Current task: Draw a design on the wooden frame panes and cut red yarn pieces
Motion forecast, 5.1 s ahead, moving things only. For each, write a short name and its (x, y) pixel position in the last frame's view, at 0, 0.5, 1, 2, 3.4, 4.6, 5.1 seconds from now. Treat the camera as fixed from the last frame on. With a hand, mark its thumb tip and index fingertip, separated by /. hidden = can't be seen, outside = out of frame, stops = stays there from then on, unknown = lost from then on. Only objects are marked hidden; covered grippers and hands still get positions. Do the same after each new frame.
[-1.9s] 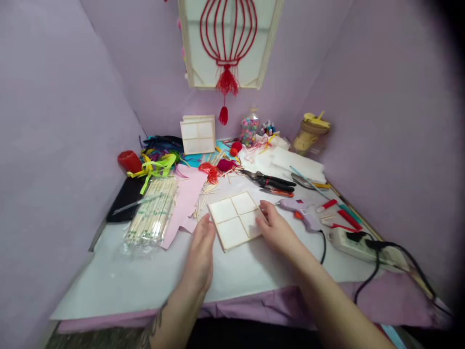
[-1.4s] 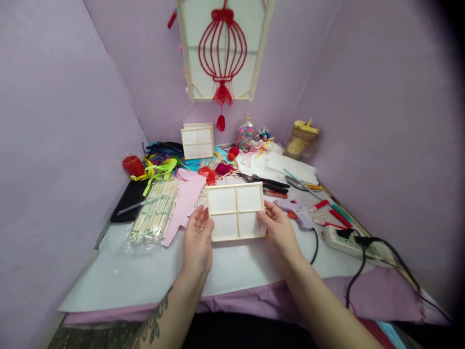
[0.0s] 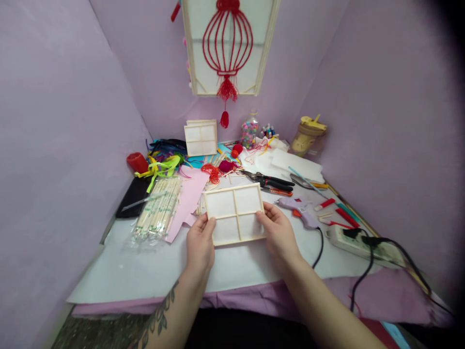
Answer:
wooden stick frame with white paper panes: (236, 215) (238, 219) (263, 269) (244, 216) stops
light blue pencil: (308, 182) (308, 182) (308, 182) (308, 182) (264, 197) (261, 223) (258, 223)
left hand: (217, 217)/(215, 210) (218, 219)/(217, 213) (230, 272)/(226, 248) (223, 216)/(226, 229) (226, 250)/(225, 246) (223, 231)/(232, 224) (226, 236)/(227, 235)
right hand: (256, 210)/(256, 203) (259, 217)/(257, 211) (302, 273)/(292, 252) (262, 205)/(258, 200) (259, 194)/(265, 195) (240, 214)/(240, 213) (238, 213)/(238, 212)

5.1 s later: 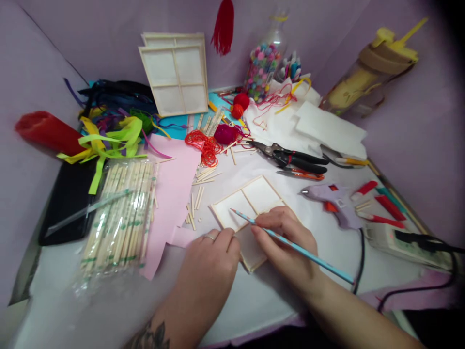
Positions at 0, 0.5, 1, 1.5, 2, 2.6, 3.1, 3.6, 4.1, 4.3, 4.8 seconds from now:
light blue pencil: (292, 245) (283, 238) (282, 235) (283, 237) (279, 236) (288, 230) (288, 231) (281, 236) (279, 238) (280, 234) (277, 238)
left hand: (234, 252)/(235, 250) (235, 246)/(239, 236) (233, 247)/(237, 242) stops
right hand: (256, 227)/(257, 227) (251, 224)/(248, 222) (251, 222)/(247, 220) (251, 223)/(246, 220) (249, 223)/(245, 220) (256, 217)/(253, 215) (256, 217)/(253, 215) (251, 223)/(246, 219) (249, 225)/(244, 221) (250, 223)/(245, 220) (248, 226)/(244, 223)

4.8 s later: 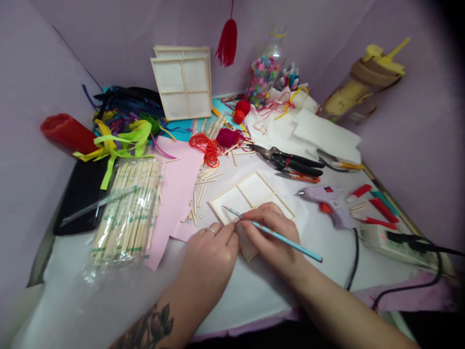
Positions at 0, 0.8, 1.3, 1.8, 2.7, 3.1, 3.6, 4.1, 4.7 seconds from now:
light blue pencil: (273, 233) (272, 231) (281, 226) stops
right hand: (247, 221)/(243, 219) (247, 220)/(242, 218) (252, 214)/(250, 212) (254, 214)/(251, 211) (256, 213)/(253, 211) stops

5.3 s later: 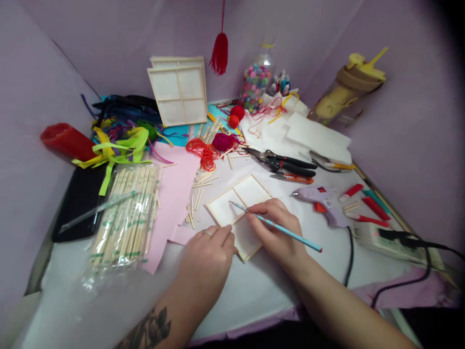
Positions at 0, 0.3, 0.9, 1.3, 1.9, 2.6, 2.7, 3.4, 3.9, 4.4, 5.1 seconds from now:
wooden stick frame with white paper panes: (244, 214) (245, 214) (245, 214) (244, 214) (245, 214) (240, 216) (241, 215) (245, 227) stops
light blue pencil: (276, 226) (277, 226) (266, 230) (272, 227) (275, 224) (294, 216) (290, 210) (293, 221) (274, 227) stops
left hand: (232, 247)/(234, 239) (232, 247)/(233, 238) (232, 246)/(235, 241) (233, 248)/(234, 239) (232, 248)/(233, 240) (218, 235)/(217, 232) (216, 233)/(215, 227) (203, 234)/(214, 229) (210, 235)/(217, 227) stops
right hand: (251, 214)/(248, 212) (251, 213)/(248, 212) (243, 222)/(238, 220) (248, 217)/(244, 215) (251, 213)/(248, 211) (256, 207)/(255, 206) (260, 199)/(258, 199) (257, 213)/(258, 215) (247, 218)/(243, 216) stops

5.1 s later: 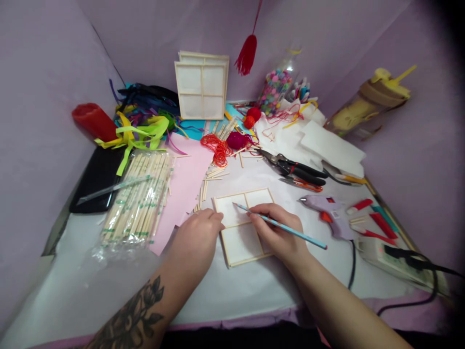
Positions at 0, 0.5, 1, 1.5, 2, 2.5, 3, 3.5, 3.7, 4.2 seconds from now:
light blue pencil: (280, 225) (282, 230) (281, 233) (280, 229) (284, 224) (284, 228) (288, 230) (281, 226) (282, 226) (282, 222)
right hand: (254, 215)/(250, 214) (255, 219)/(250, 220) (252, 227)/(247, 229) (254, 222)/(250, 225) (257, 215)/(254, 216) (257, 219)/(252, 221) (258, 220)/(253, 222) (254, 220)/(250, 222) (255, 219)/(251, 221) (256, 216)/(253, 219)

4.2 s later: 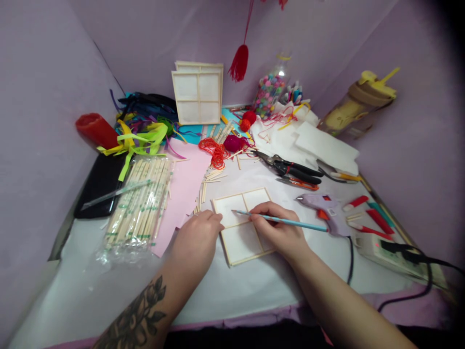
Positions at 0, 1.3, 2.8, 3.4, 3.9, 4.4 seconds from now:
light blue pencil: (279, 220) (358, 184) (341, 182) stops
red marker: (357, 202) (357, 202) (303, 202) (252, 208) (244, 208) (242, 208)
left hand: (219, 225)/(223, 220) (217, 214)/(217, 208) (222, 213)/(219, 225) (229, 236)/(228, 232) stops
right hand: (254, 216)/(251, 218) (360, 189)/(352, 186) (302, 202)/(295, 201) (246, 210)/(247, 207) (238, 212)/(237, 208) (237, 210)/(237, 208)

